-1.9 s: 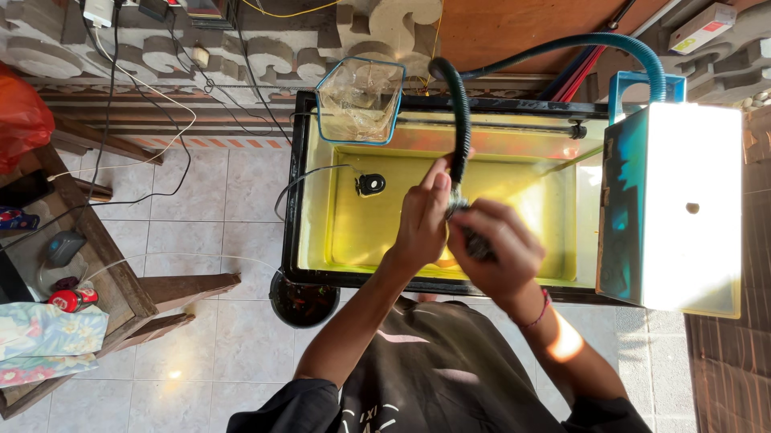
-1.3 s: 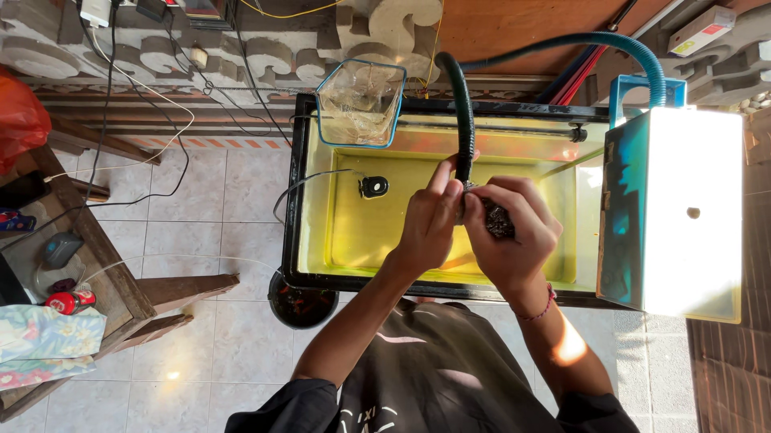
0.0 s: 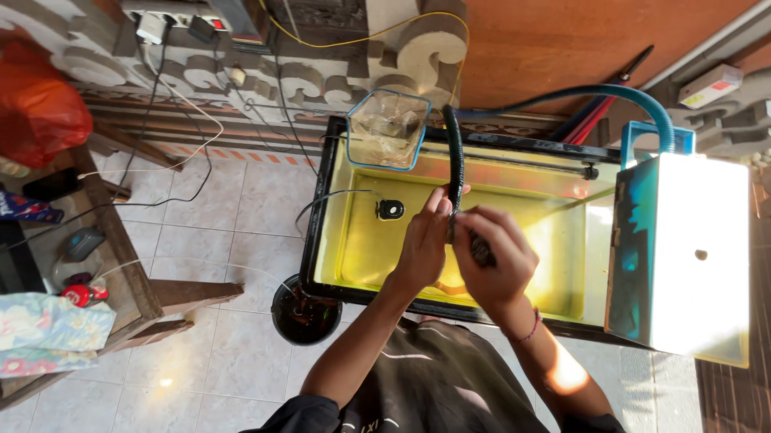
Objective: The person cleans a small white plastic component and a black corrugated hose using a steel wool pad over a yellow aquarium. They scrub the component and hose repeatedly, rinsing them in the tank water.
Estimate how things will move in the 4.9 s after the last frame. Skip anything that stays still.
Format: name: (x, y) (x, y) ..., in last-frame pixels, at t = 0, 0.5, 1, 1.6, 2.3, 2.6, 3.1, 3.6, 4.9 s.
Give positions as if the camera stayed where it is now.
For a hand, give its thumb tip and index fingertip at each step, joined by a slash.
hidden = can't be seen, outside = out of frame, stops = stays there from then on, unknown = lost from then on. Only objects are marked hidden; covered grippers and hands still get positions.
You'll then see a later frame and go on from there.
steel wool pad: (481, 249) (459, 244) (454, 258) (478, 255) (514, 272) (530, 256) (524, 271) (498, 257) (507, 240)
dark corrugated hose with white fitting: (451, 115) (428, 112) (425, 116) (433, 122) (475, 100) (485, 99) (477, 107) (469, 103) (453, 104)
left hand: (444, 198)/(464, 189) (416, 201)/(440, 193) (412, 207)/(432, 194) (434, 210)/(451, 194) (467, 216)/(489, 193) (478, 215)/(501, 196) (476, 202)/(503, 188) (465, 192)/(490, 178) (466, 177)/(477, 187)
right hand: (458, 224)/(465, 215) (435, 224)/(440, 216) (431, 237)/(436, 229) (454, 234)/(459, 226) (490, 247)/(496, 238) (504, 235)/(509, 228) (508, 237)/(513, 234) (483, 236)/(490, 230) (488, 214)/(494, 207)

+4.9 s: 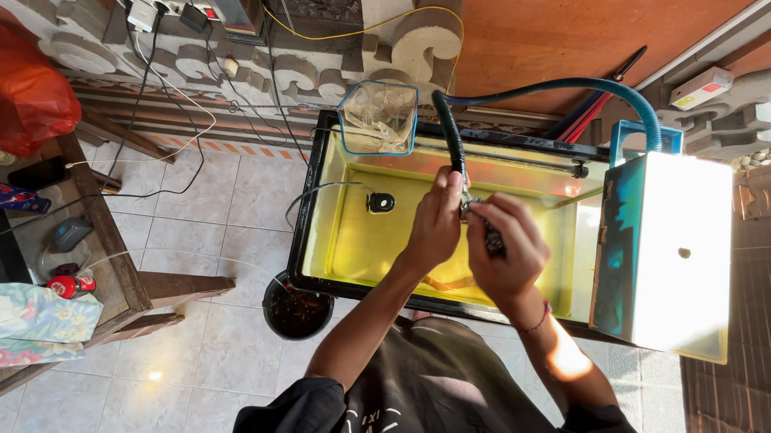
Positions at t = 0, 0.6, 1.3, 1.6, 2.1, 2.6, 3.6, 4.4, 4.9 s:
steel wool pad: (492, 238) (482, 252) (481, 253) (502, 242) (501, 249) (495, 256) (519, 200) (470, 216) (466, 208)
dark corrugated hose with white fitting: (441, 101) (438, 112) (434, 113) (438, 120) (443, 122) (440, 121) (440, 113) (464, 113) (474, 112)
left hand: (453, 175)/(464, 186) (441, 173)/(461, 184) (438, 173)/(460, 178) (460, 185)/(473, 190) (455, 182)/(471, 191) (449, 178)/(470, 184) (413, 190)/(440, 169) (416, 205)/(440, 201) (408, 215)/(431, 217)
right hand: (473, 212)/(479, 205) (464, 224)/(471, 220) (462, 224)/(470, 219) (484, 214)/(492, 206) (484, 218)/(492, 213) (479, 228)/(488, 223) (507, 213)/(533, 165) (458, 223)/(470, 189) (462, 214)/(460, 191)

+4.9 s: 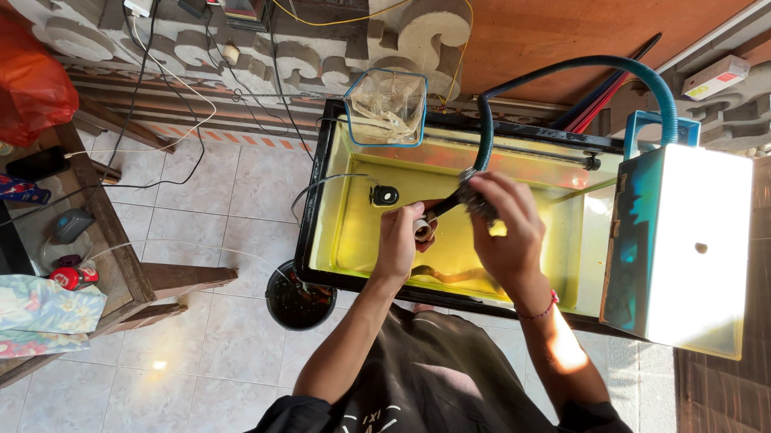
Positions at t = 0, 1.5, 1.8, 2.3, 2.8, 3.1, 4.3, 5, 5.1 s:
steel wool pad: (477, 200) (457, 227) (480, 209) (461, 225) (464, 225) (462, 223) hidden (453, 229) (455, 235)
dark corrugated hose with white fitting: (484, 101) (517, 45) (520, 41) (517, 28) (485, 75) (491, 52) (429, 89) stops
left hand: (415, 207)/(439, 209) (451, 240)/(443, 204) (451, 236)/(445, 208) (449, 226)/(440, 194) (449, 228)/(438, 178) (450, 227)/(432, 181) (418, 245)/(407, 197) (384, 206)/(409, 192) (384, 204)/(412, 193)
right hand: (472, 205)/(471, 182) (466, 228)/(461, 212) (480, 212)/(480, 196) (454, 231)/(461, 211) (460, 226)/(461, 204) (461, 223)/(460, 201) (428, 225)/(420, 209) (444, 221)/(443, 214) (445, 232)/(446, 226)

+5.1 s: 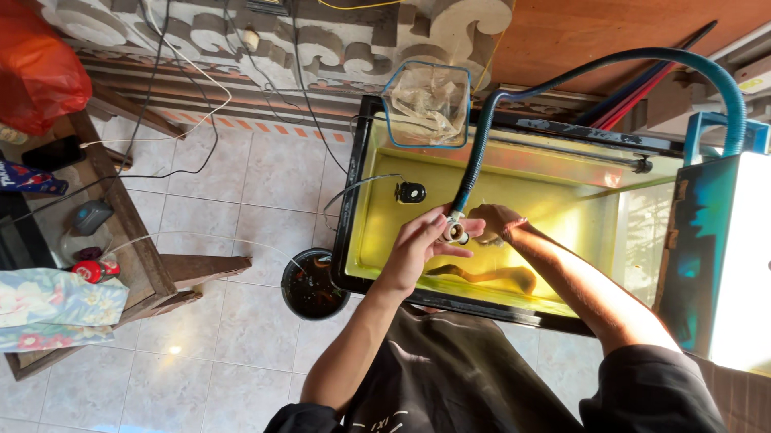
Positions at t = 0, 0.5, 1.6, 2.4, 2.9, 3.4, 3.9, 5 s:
steel wool pad: (488, 237) (496, 212) (571, 215) (581, 223) (579, 222) (574, 236) (561, 255) (565, 258)
dark corrugated hose with white fitting: (496, 95) (530, 104) (568, 106) (573, 106) (560, 100) (625, 52) (642, 50) (634, 61)
left hand: (441, 215)/(467, 203) (464, 210)/(482, 213) (504, 209)/(522, 223) (507, 207)/(526, 224) (532, 240)/(524, 221) (526, 247)/(533, 210) (530, 245)/(543, 215) (537, 247)/(550, 220)
right hand: (478, 234)/(478, 227) (494, 221)/(487, 210) (558, 218)/(575, 198) (566, 221)/(597, 211) (562, 219)/(597, 212) (556, 235)/(584, 225) (547, 253)/(583, 247) (550, 251)/(589, 247)

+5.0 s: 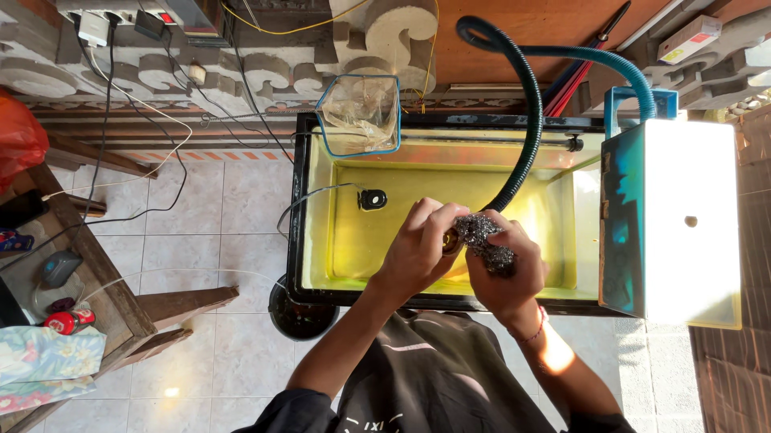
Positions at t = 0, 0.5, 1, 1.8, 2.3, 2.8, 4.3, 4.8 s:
steel wool pad: (485, 241) (512, 210) (494, 224) (494, 232) (517, 229) (539, 208) (528, 200) (519, 195)
dark corrugated hose with white fitting: (508, 47) (508, 40) (524, 36) (525, 31) (510, 47) (480, 78) (466, 102) (470, 102)
left hand: (462, 233)/(461, 206) (461, 236)/(461, 215) (456, 233)/(462, 221) (462, 235)/(462, 234) (455, 225)/(473, 199) (471, 233)/(474, 207) (463, 234)/(474, 202) (462, 215)/(473, 208)
right hand: (474, 236)/(503, 227) (500, 213)/(524, 204) (487, 229)/(503, 212) (488, 233)/(510, 220) (501, 228)/(538, 232) (526, 203)/(562, 214) (502, 202)/(538, 187) (499, 192)/(522, 181)

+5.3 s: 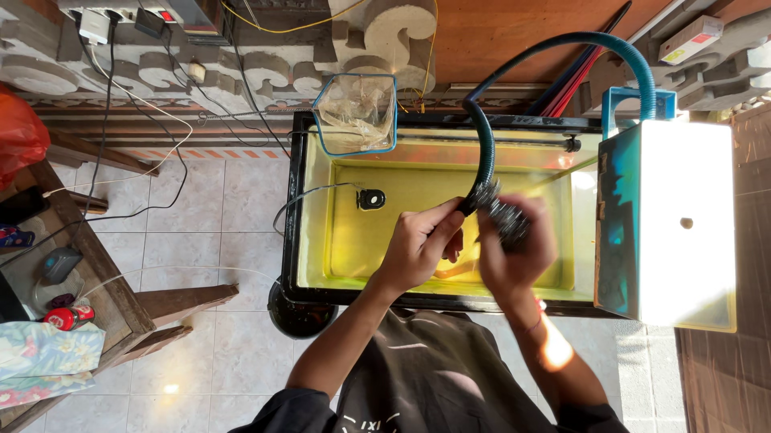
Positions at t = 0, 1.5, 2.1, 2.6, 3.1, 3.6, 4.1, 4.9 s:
steel wool pad: (502, 216) (484, 232) (473, 251) (468, 253) (474, 243) (478, 236) (483, 227) (530, 238)
dark corrugated hose with white fitting: (471, 103) (479, 113) (481, 111) (472, 108) (470, 108) (468, 107) (460, 109) (451, 109)
left hand: (457, 214)/(473, 205) (451, 197)/(469, 185) (445, 201)/(469, 200) (449, 206)/(470, 199) (453, 204)/(473, 196) (447, 202)/(465, 192) (436, 190)/(455, 195) (483, 193)/(486, 198)
right hand: (483, 210)/(502, 199) (462, 229)/(474, 211) (455, 257)/(458, 229) (451, 259)/(452, 238) (453, 246)/(460, 229) (455, 238)/(465, 227) (463, 231)/(485, 203) (512, 242)/(526, 223)

